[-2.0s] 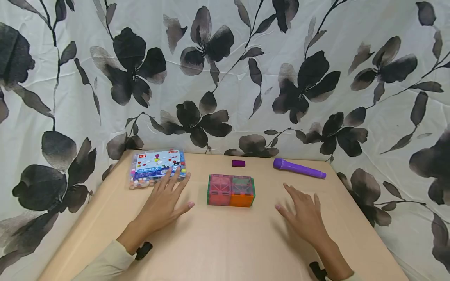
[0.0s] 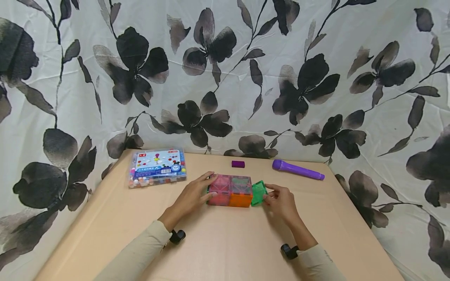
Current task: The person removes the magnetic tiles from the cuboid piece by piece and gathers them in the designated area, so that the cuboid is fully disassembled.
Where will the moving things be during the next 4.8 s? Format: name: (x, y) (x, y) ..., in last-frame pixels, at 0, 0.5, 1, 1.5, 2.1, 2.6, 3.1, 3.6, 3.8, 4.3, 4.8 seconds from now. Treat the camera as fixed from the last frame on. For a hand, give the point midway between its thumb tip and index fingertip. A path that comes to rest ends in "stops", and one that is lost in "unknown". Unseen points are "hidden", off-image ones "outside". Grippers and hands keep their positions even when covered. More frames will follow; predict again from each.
green square magnetic tile: (259, 193) (271, 183) stops
pink square magnetic tile: (241, 185) (241, 185) (241, 185) (241, 185) (241, 184) (243, 183) (274, 178) (299, 184) stops
right hand: (264, 191) (279, 184) (279, 184) (264, 181) (246, 185) (249, 182) (281, 179) (305, 183) (308, 184) (308, 181) (254, 193)

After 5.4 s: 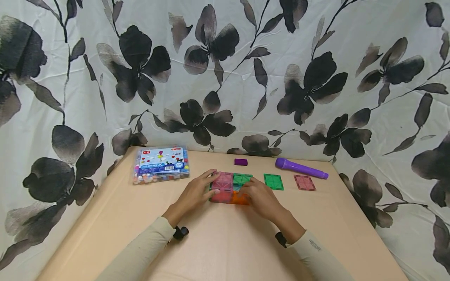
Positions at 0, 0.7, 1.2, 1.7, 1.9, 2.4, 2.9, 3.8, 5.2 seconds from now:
orange square magnetic tile: (240, 198) (248, 193) (290, 184) (329, 184) (336, 187) (331, 187) stops
green square magnetic tile: (242, 180) (242, 180) (242, 180) (242, 180) (242, 180) (242, 180) (242, 180) (241, 179) (274, 202)
right hand: (240, 198) (253, 192) (298, 181) (338, 183) (345, 186) (342, 182) (275, 179) (244, 177) (283, 202)

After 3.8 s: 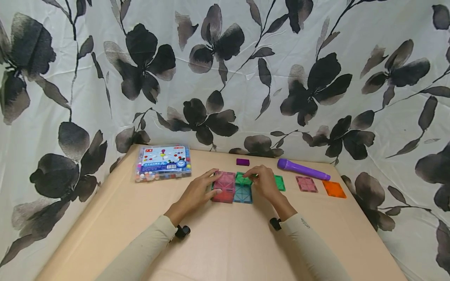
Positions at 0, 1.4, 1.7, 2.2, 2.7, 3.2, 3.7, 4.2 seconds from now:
green square magnetic tile: (243, 179) (276, 202) stops
blue square magnetic tile: (243, 194) (243, 194) (243, 194) (242, 193) (244, 194) (275, 197) (304, 204) (307, 202)
right hand: (246, 177) (285, 203) (271, 200) (239, 198) (242, 198) (274, 199) (303, 208) (299, 204)

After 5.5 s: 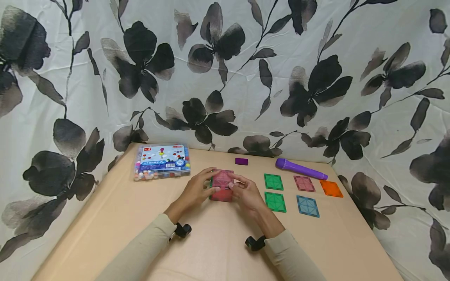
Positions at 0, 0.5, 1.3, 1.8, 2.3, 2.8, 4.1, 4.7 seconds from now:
pink square magnetic tile: (223, 180) (226, 178) (258, 174) (295, 186) (327, 197) (334, 206) stops
right hand: (228, 180) (231, 177) (263, 178) (302, 190) (335, 201) (346, 210) (229, 197) (232, 192)

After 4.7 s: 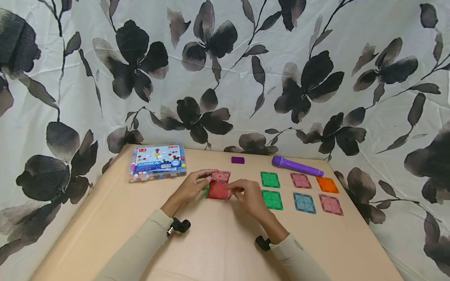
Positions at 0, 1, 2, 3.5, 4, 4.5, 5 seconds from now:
pink square magnetic tile: (219, 190) (274, 219) (274, 229) stops
pink square magnetic tile: (221, 176) (221, 176) (221, 176) (236, 174) (273, 190) (304, 225) (307, 230)
right hand: (228, 191) (283, 222) (255, 206) (241, 177) (281, 195) (313, 229) (317, 238)

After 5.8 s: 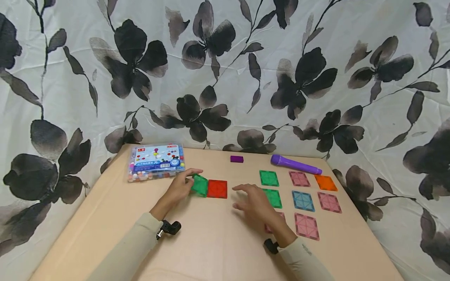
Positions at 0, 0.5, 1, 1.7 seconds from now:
red square magnetic tile: (217, 189) (217, 188) (222, 193) (285, 208)
green square magnetic tile: (200, 186) (200, 187) (205, 193) (228, 209)
left hand: (196, 176) (201, 188) (208, 196) (232, 213)
right hand: (231, 198) (215, 191) (219, 197) (283, 209)

